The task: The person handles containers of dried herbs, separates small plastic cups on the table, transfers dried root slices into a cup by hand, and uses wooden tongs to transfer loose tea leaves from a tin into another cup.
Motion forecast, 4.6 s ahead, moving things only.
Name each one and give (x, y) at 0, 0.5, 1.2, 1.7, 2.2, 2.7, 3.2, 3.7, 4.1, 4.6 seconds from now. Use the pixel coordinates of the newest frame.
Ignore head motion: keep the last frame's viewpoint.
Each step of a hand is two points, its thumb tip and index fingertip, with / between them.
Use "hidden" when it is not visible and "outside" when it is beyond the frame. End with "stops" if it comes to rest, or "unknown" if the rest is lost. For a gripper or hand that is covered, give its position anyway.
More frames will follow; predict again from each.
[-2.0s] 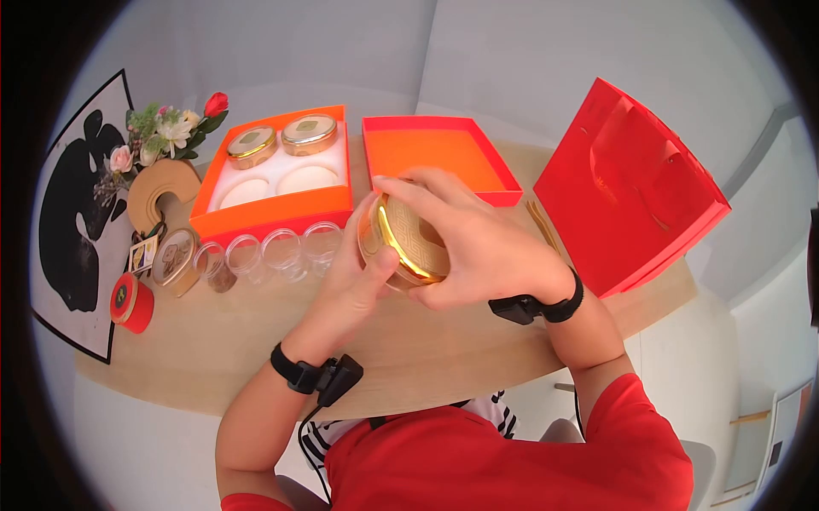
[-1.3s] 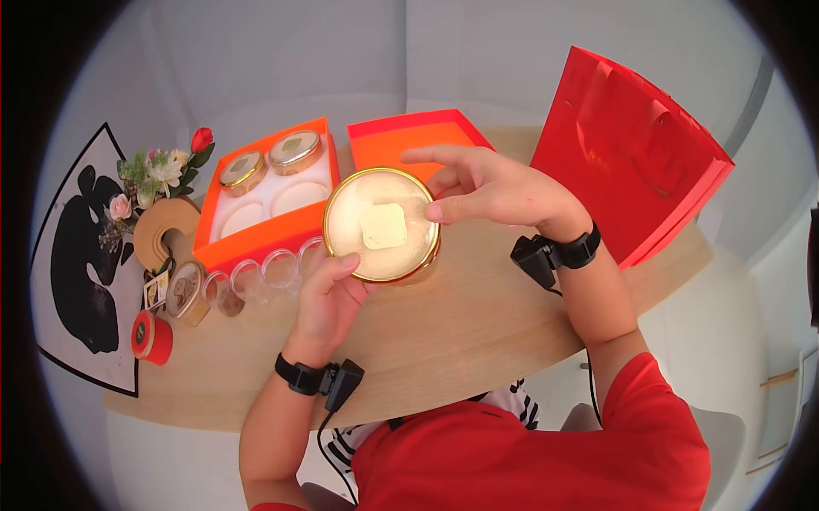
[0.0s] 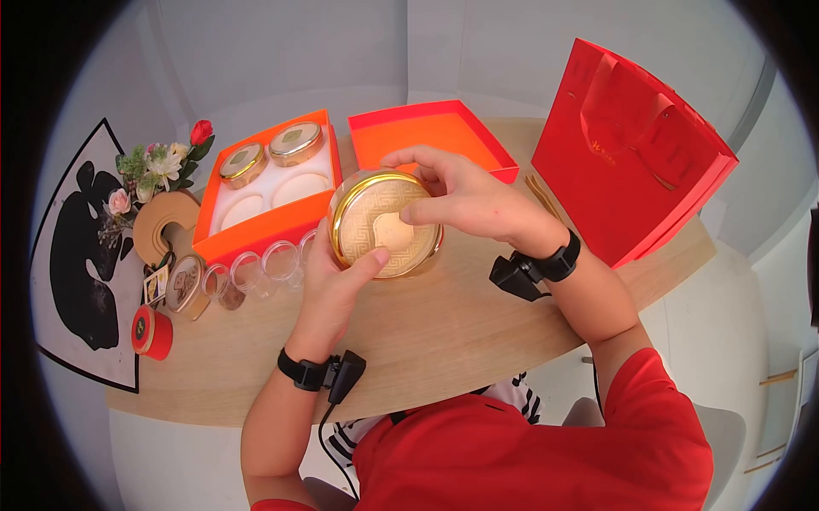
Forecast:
round tin with gold lid: (386, 225) (387, 225) (387, 224) (388, 222) (389, 228) (233, 180) (233, 203) stops
left hand: (386, 248)/(359, 197) (383, 247)/(359, 200) (384, 245)/(362, 204) (378, 239)/(362, 199) (358, 218)/(352, 196) (219, 163)/(224, 173) (226, 192)/(218, 205) (248, 206)/(213, 212) (249, 207)/(217, 222) (304, 277)/(280, 236)
right hand: (405, 215)/(386, 171) (403, 211)/(386, 172) (399, 208)/(385, 174) (394, 204)/(384, 170) (392, 178)/(390, 184) (416, 158)/(403, 182) (422, 187)/(416, 197) (424, 263)/(408, 229) (410, 277)/(389, 229) (424, 263)/(403, 210)

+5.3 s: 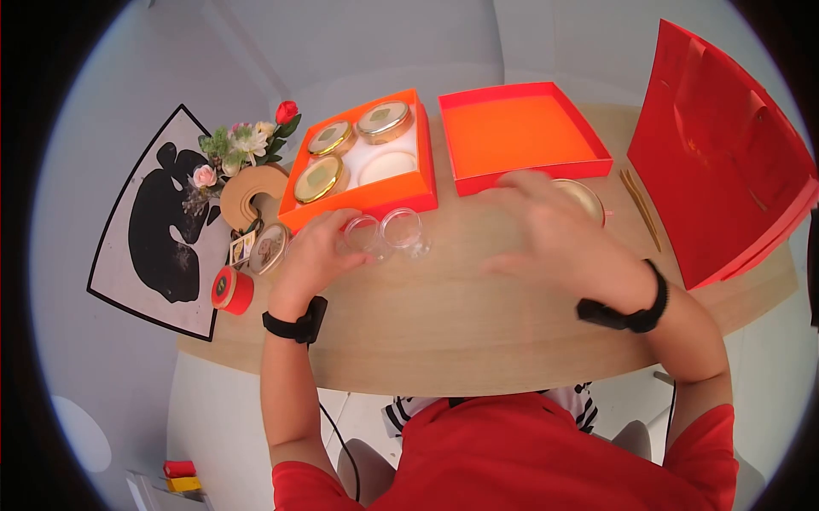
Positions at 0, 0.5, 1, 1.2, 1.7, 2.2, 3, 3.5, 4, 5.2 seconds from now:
empty clear plastic cup: hidden (334, 253) (395, 251) (402, 249) (417, 244) (433, 240) (433, 240) (434, 245) stops
empty clear plastic cup: (363, 238) (370, 243) (428, 246) (466, 239) (468, 228) (478, 239) (478, 239) hidden hidden (476, 200)
empty clear plastic cup: (403, 233) (404, 240) (452, 178) (466, 186) (475, 197) (473, 205) (468, 196) (435, 220) (430, 219) (430, 214)
left hand: (365, 259)/(357, 216) (374, 270)/(354, 217) (430, 275)/(418, 221) (466, 267)/(456, 221) (479, 256)/(465, 204) (450, 262)/(444, 201) (450, 264)/(450, 210) (453, 280)/(455, 215) (446, 273)/(449, 217) (444, 267)/(439, 222)
right hand: (494, 266)/(487, 196) (400, 270)/(387, 208) (437, 208)/(437, 136) (447, 222)/(447, 135) (459, 235)/(454, 150) (454, 247)/(445, 161) (466, 239)/(450, 161) (431, 262)/(431, 184) (435, 256)/(426, 177) (484, 235)/(464, 175)

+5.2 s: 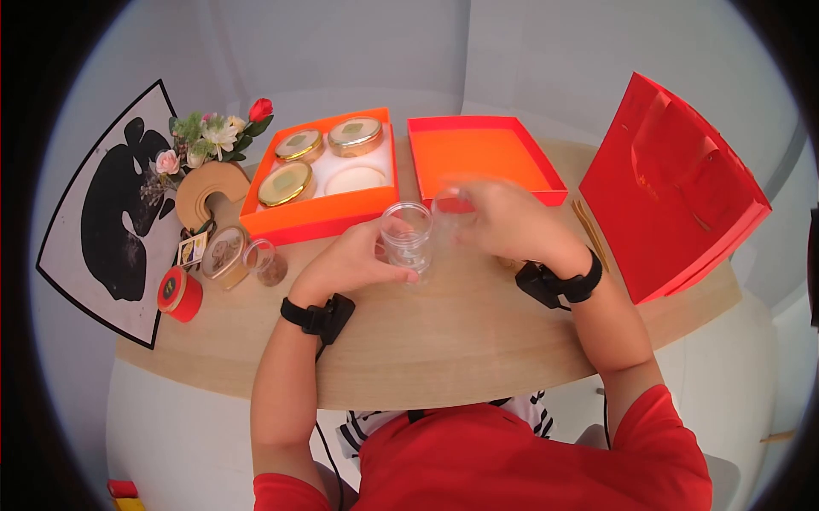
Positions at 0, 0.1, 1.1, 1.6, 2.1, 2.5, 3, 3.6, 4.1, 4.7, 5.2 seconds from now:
empty clear plastic cup: (407, 261) (408, 261) (422, 269) (417, 261) (411, 260) (414, 263) stops
empty clear plastic cup: (452, 217) (453, 185) (421, 206) (414, 195) stops
empty clear plastic cup: (406, 227) (409, 229) (422, 242) (416, 234) stops
left hand: (416, 279)/(409, 236) (418, 281)/(413, 237) (425, 295)/(431, 236) (426, 282)/(425, 237) (423, 277)/(420, 231) (392, 236)/(397, 200) (372, 198)/(408, 207) (384, 209)/(407, 212) (365, 193)/(373, 213) (357, 195)/(348, 214) (354, 196)/(349, 215)
right hand: (458, 250)/(442, 193) (456, 222)/(452, 163) (423, 256)/(418, 150) (419, 242)/(417, 156) (414, 239)/(420, 162) (414, 248)/(414, 171) (418, 238)/(418, 168) (422, 246)/(415, 178) (414, 238)/(418, 171) (491, 243)/(480, 179) (510, 260)/(492, 214)

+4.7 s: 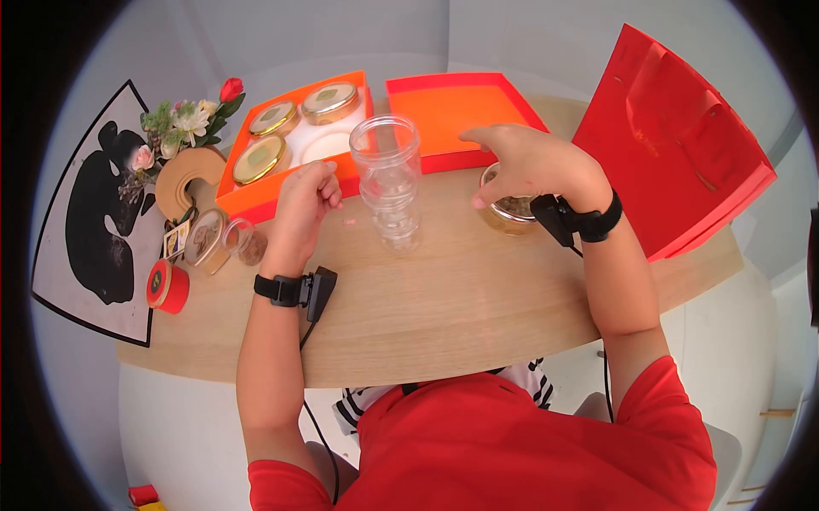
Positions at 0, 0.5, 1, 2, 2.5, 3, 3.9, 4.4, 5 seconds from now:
clear-lidded tin of tea buds: (513, 201) (510, 198) (486, 192) (475, 194) stops
left hand: (329, 161)/(320, 182) (326, 163)/(322, 183) (334, 161)/(323, 186) (338, 167)/(335, 185) (349, 171)/(350, 190) (349, 173)/(353, 188) (354, 175)/(358, 190) stops
right hand: (475, 201)/(460, 134) (498, 219)/(478, 172) (458, 184)/(451, 145) (446, 181)/(461, 185) (451, 153)/(468, 162) (528, 162)/(531, 176) (530, 153)/(534, 168) (524, 163)/(530, 182) (516, 169)/(523, 186)

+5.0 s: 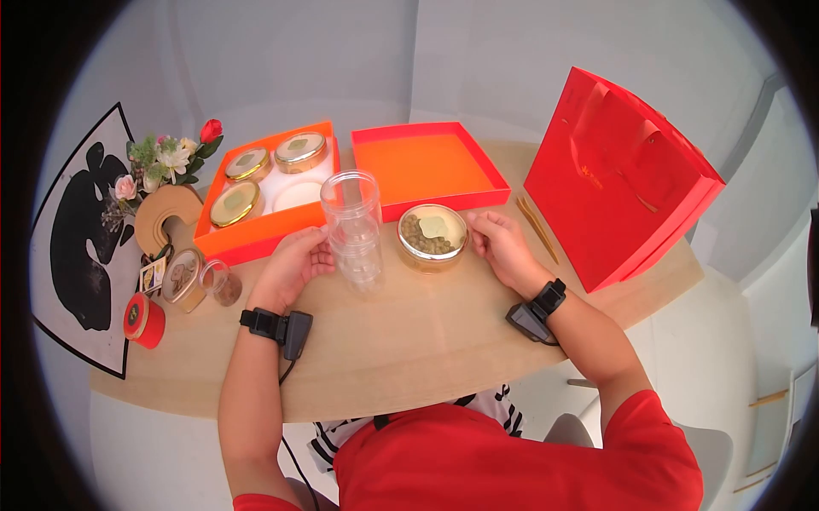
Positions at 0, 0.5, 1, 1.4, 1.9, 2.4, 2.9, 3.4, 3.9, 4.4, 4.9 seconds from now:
left hand: (326, 223)/(332, 238) (325, 222)/(332, 237) (324, 222)/(330, 237) (322, 223)/(330, 236) (323, 223)/(331, 237) (324, 224)/(332, 237) (324, 224)/(331, 238) (324, 224)/(332, 237) (323, 226)/(331, 238) (317, 209)/(342, 222) (355, 284)/(354, 216)
right hand: (469, 214)/(476, 230) (467, 217)/(475, 232) (469, 217)/(475, 233) (470, 216)/(478, 233) (470, 215)/(478, 234) (469, 219)/(474, 232) (469, 217)/(476, 234) (468, 220)/(474, 233) (469, 222)/(476, 237) (387, 177)/(401, 146) (363, 253)/(345, 172)

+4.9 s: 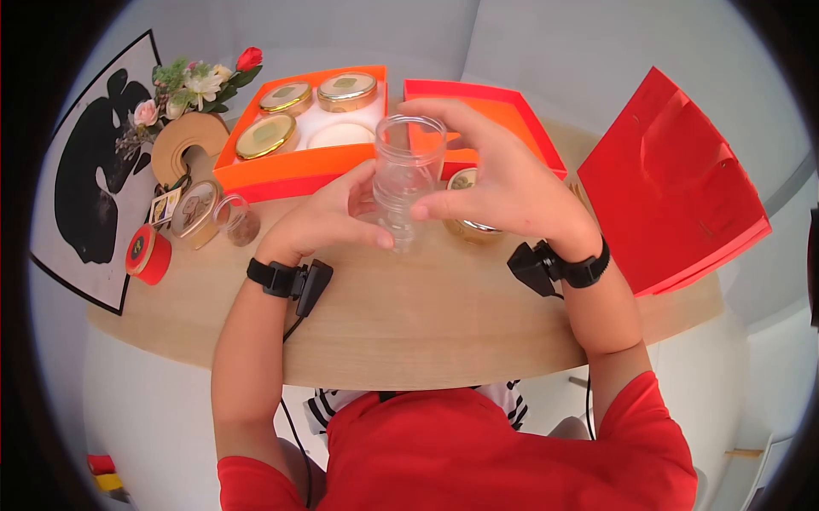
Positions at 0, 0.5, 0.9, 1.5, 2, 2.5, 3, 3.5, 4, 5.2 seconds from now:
empty clear plastic cup: (398, 230) (398, 230) (398, 230) (398, 230) (398, 230) (398, 230) (398, 230) (396, 218) (342, 215) (344, 214)
empty clear plastic cup: (409, 151) (457, 112) (403, 183) (398, 191) (401, 188) (401, 179) (398, 180) (440, 137) (395, 176) (405, 260)
empty clear plastic cup: (402, 197) (380, 179) (332, 185) (347, 207) (340, 202) (340, 202) (339, 202) hidden hidden (291, 216)
left hand: (396, 244)/(404, 166) (389, 215)/(392, 158) (339, 214)/(349, 163) (347, 245)/(355, 191) (342, 239)/(348, 191) (331, 233)/(331, 183) (361, 240)/(352, 178) (392, 256)/(381, 188) (350, 240)/(337, 186) (241, 221)/(216, 201)
right hand: (416, 209)/(409, 112) (442, 133)/(475, 79) (398, 220)/(401, 137) (396, 244)/(390, 154) (400, 238)/(387, 148) (391, 227)/(389, 141) (383, 226)/(389, 140) (421, 143)/(443, 103) (381, 205)/(394, 148) (410, 297)/(403, 231)

